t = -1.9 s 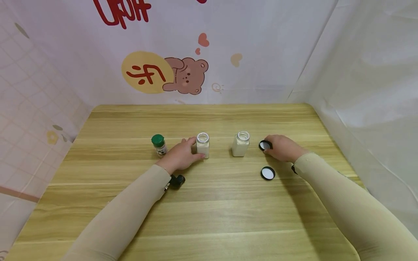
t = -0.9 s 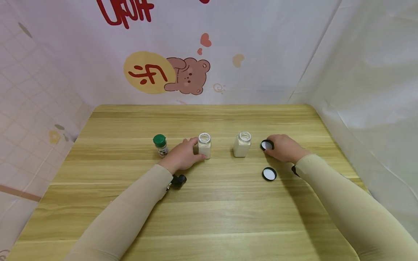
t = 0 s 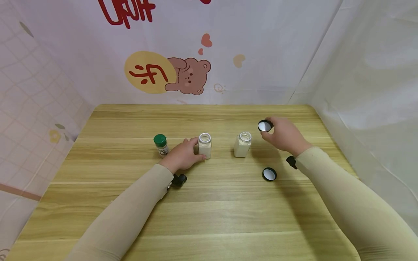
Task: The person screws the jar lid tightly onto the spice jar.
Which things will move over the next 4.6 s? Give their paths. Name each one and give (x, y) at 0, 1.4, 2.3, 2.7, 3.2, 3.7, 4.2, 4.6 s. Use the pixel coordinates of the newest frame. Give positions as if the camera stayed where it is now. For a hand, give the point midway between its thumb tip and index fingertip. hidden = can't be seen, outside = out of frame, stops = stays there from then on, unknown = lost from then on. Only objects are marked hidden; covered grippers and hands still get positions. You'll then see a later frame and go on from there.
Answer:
black jar lid with white liner: (265, 126) (231, 123) (219, 131) (218, 133) (216, 136) stops
right hand: (265, 130) (232, 125) (220, 133) (219, 135) (218, 137) stops

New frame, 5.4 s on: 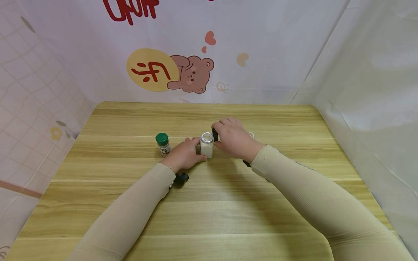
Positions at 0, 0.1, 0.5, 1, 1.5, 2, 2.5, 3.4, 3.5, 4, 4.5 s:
black jar lid with white liner: (215, 135) (215, 135) (213, 135) (212, 136) (208, 136) stops
right hand: (215, 137) (214, 137) (213, 138) (212, 138) (208, 139) stops

